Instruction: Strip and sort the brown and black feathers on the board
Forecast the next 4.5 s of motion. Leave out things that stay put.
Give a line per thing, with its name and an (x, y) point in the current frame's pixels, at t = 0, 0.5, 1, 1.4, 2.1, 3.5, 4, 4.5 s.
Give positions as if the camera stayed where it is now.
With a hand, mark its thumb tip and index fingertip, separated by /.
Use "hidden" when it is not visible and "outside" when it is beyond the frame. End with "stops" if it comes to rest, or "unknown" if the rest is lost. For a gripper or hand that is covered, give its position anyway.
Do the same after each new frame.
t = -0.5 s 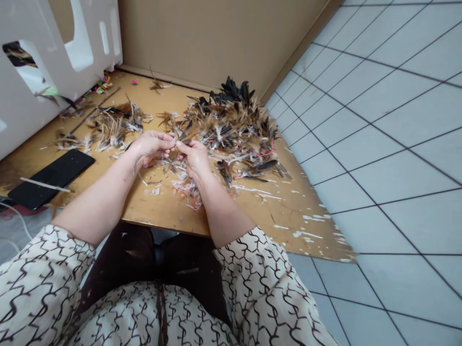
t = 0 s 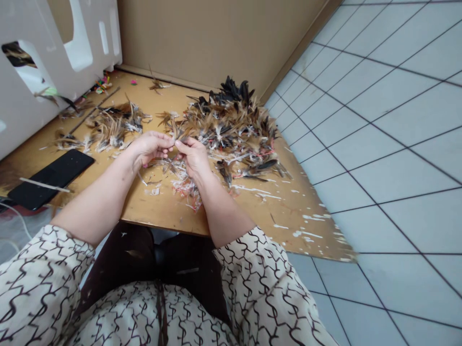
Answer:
left hand: (178, 145)/(173, 144) (180, 148)/(172, 146) (164, 142)/(159, 139) (167, 146)/(169, 143) (171, 139)/(169, 137) (180, 145)/(176, 146) (164, 133)/(162, 134) (148, 148)/(143, 148)
right hand: (171, 139)/(178, 144) (171, 139)/(180, 147) (179, 136)/(188, 145) (175, 137)/(185, 147) (176, 138)/(184, 146) (174, 138)/(179, 143) (175, 137)/(182, 144) (178, 133)/(187, 142)

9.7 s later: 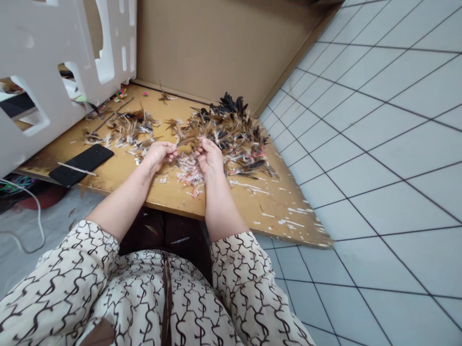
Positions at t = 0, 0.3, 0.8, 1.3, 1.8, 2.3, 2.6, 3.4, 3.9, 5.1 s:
dark brown feather tuft: (179, 143) (178, 139) (178, 139) (179, 140) (179, 140) (186, 142) (192, 148) (187, 146) (186, 143) (184, 139)
small brown feather with pale quill: hidden hidden hidden (202, 163) (203, 153) (195, 155) (189, 155) (186, 160) (191, 155) (182, 159)
left hand: (178, 149)/(177, 150) (176, 147)/(174, 147) (175, 147)/(173, 148) (174, 148)/(174, 148) (175, 147)/(175, 148) (183, 150)/(181, 151) (187, 156)/(183, 155) (185, 152)/(182, 151) (184, 151)/(181, 150) (182, 149)/(179, 148)
right hand: (198, 136)/(200, 139) (197, 143)/(200, 143) (202, 167)/(200, 163) (204, 167)/(202, 165) (205, 155)/(204, 157) (197, 151)/(199, 153) (190, 154)/(192, 155) (183, 154)/(187, 157) (190, 150)/(195, 152) (182, 157)/(185, 159)

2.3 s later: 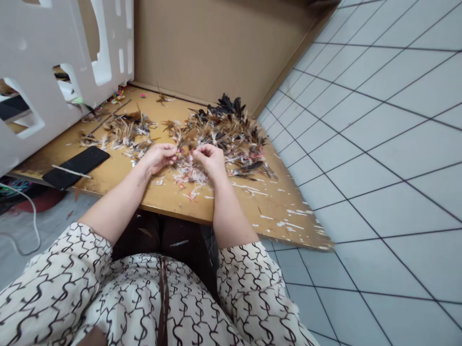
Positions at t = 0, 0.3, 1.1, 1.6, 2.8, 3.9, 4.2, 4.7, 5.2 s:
dark brown feather tuft: (181, 143) (188, 149) (183, 148) (181, 144) (180, 140) (169, 124) (164, 124) (183, 145) (184, 147)
small brown feather with pale quill: (191, 156) (185, 156) (182, 161) (187, 156) (178, 160) (184, 157) (184, 157) (180, 160) (184, 157)
left hand: (179, 152)/(177, 152) (182, 157)/(179, 156) (180, 153)/(177, 152) (180, 152)/(177, 151) (178, 150)/(174, 149) (166, 141)/(165, 140) (166, 139)/(162, 139) (183, 152)/(177, 153) (182, 154)/(178, 155)
right hand: (193, 152)/(195, 154) (186, 155)/(188, 156) (179, 155)/(183, 158) (185, 151)/(191, 153) (178, 158)/(181, 161) (184, 156)/(186, 158) (184, 157)/(185, 159) (180, 159)/(182, 161) (184, 155)/(187, 157)

